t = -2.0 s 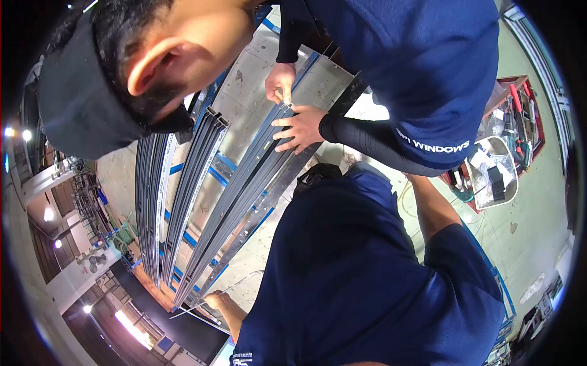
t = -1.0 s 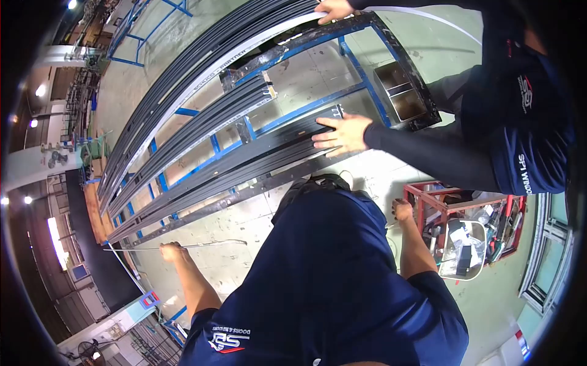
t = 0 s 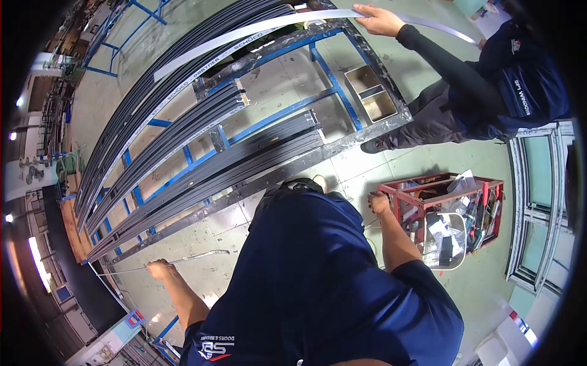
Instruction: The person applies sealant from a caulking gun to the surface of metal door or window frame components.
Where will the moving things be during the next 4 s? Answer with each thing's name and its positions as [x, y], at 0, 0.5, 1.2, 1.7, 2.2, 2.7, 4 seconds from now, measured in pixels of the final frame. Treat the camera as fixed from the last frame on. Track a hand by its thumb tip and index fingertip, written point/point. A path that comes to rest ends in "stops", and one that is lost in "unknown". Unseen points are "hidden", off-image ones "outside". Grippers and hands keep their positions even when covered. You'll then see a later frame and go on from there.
thin metal rod: [163, 264] [163, 262] [167, 261] [167, 256] [173, 223] [178, 209] [186, 201]
left hand: [148, 262]/[154, 263] [147, 260]/[152, 259] [152, 260]/[155, 258] [154, 252]/[159, 252] [159, 217]/[162, 216] [166, 204]/[170, 200] [178, 195]/[176, 200]
right hand: [366, 197]/[367, 193] [367, 198]/[367, 199] [369, 201]/[368, 198] [369, 195]/[368, 198] [372, 200]/[370, 198] [378, 205]/[377, 201] [383, 190]/[383, 183]

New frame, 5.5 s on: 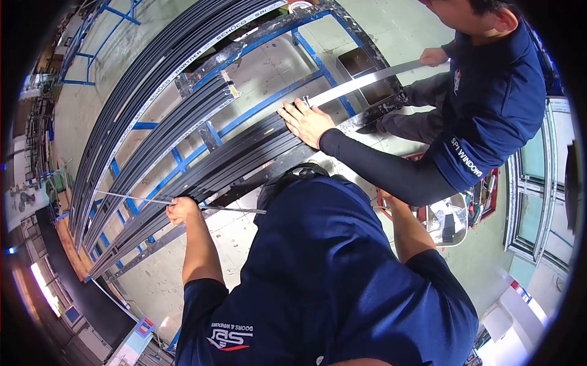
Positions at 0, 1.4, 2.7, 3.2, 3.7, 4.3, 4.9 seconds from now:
right hand: [355, 138]/[352, 136] [379, 177]/[380, 172] unknown

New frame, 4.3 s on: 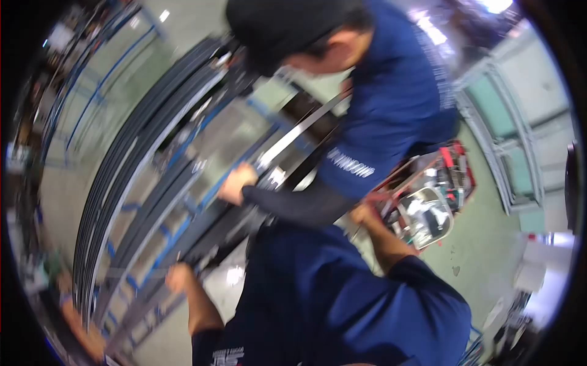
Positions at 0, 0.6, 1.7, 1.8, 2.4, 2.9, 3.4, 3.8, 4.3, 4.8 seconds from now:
thin metal rod: hidden [179, 270] [146, 316] [143, 318] [141, 326] [140, 326] [146, 325] [149, 321] [148, 316] [150, 312]
left hand: [168, 269]/[168, 276] [173, 266]/[170, 273] [135, 314]/[139, 313] [129, 318]/[134, 318] [128, 324]/[134, 323] [129, 325]/[133, 323] [134, 324]/[139, 322] [138, 319]/[143, 317] [140, 314]/[142, 317] [141, 311]/[143, 314]
right hand: [336, 211]/[338, 210] [346, 213]/[345, 214] [315, 229]/[318, 228] [293, 242]/[298, 238] [248, 277]/[254, 270] [240, 281]/[244, 274] [237, 284]/[242, 277] [227, 282]/[229, 275] [209, 279]/[205, 273] [210, 273]/[201, 260]

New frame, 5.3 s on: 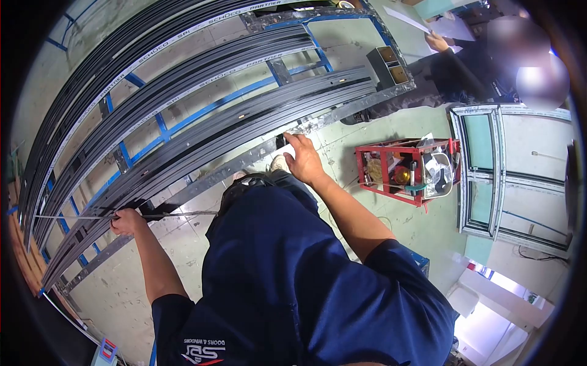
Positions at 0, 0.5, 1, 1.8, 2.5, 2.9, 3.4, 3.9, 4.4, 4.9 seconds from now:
thin metal rod: [123, 218] [120, 221] [117, 234] [94, 276] [139, 327] [191, 362] outside outside [233, 361] hidden
right hand: [288, 153]/[287, 134] [288, 155]/[286, 139] [289, 157]/[286, 143] [184, 211]/[163, 192] [194, 253]/[190, 248] [207, 288]/[202, 285] [194, 350]/[184, 356] [186, 283]/[178, 272] [222, 258]/[223, 245] [227, 238]/[232, 228]

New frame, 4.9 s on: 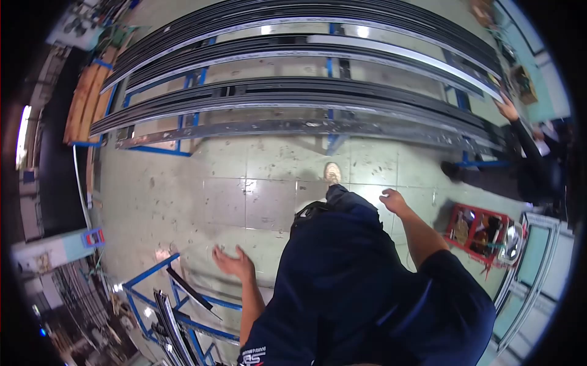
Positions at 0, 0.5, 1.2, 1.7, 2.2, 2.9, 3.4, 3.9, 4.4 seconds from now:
red caulking gun: hidden hidden [487, 267] [487, 267] [487, 267] [487, 267] [490, 263] [494, 281] [498, 276]
left hand: [236, 247]/[215, 246] [234, 138]/[216, 125] [359, 130]/[374, 112] [375, 197]/[378, 186] [423, 206]/[423, 200] [447, 196]/[448, 188] [457, 265]/[449, 260] [458, 264]/[455, 255] [488, 262]/[483, 252]
right hand: [379, 198]/[383, 194] [393, 147]/[395, 145] [313, 266]/[309, 266] [352, 299]/[353, 297] [400, 303]/[397, 303] [481, 287]/[481, 288] [488, 272]/[486, 272] [492, 290]/[490, 290] [496, 299]/[493, 297]

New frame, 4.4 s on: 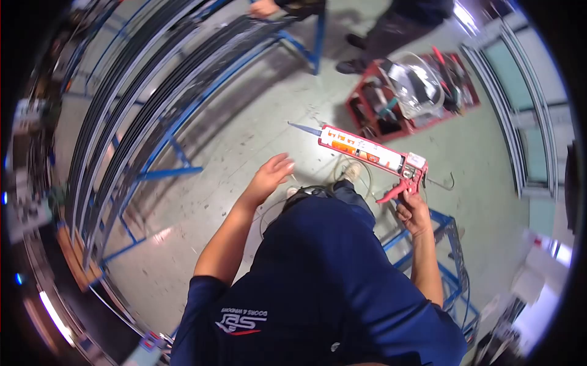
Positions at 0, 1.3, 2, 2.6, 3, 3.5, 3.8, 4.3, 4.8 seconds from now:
red caulking gun: [374, 156] [141, 176] [109, 246] [127, 270] [149, 286] [226, 309] [302, 288] [335, 231] [317, 230]
left hand: [291, 165]/[287, 155] [126, 215]/[124, 211] [122, 270]/[126, 266] [242, 264]/[254, 257] [256, 252]/[269, 246] [246, 201]/[256, 190] [285, 160]/[290, 151] [425, 154]/[426, 142] [427, 125]/[425, 122]
right hand: [407, 190]/[400, 189] [156, 127]/[158, 153] [98, 235]/[106, 238] [119, 270]/[123, 266] [141, 287]/[143, 280] [205, 312]/[210, 306] [269, 298]/[275, 291] [325, 234]/[327, 231] [310, 235]/[310, 234]

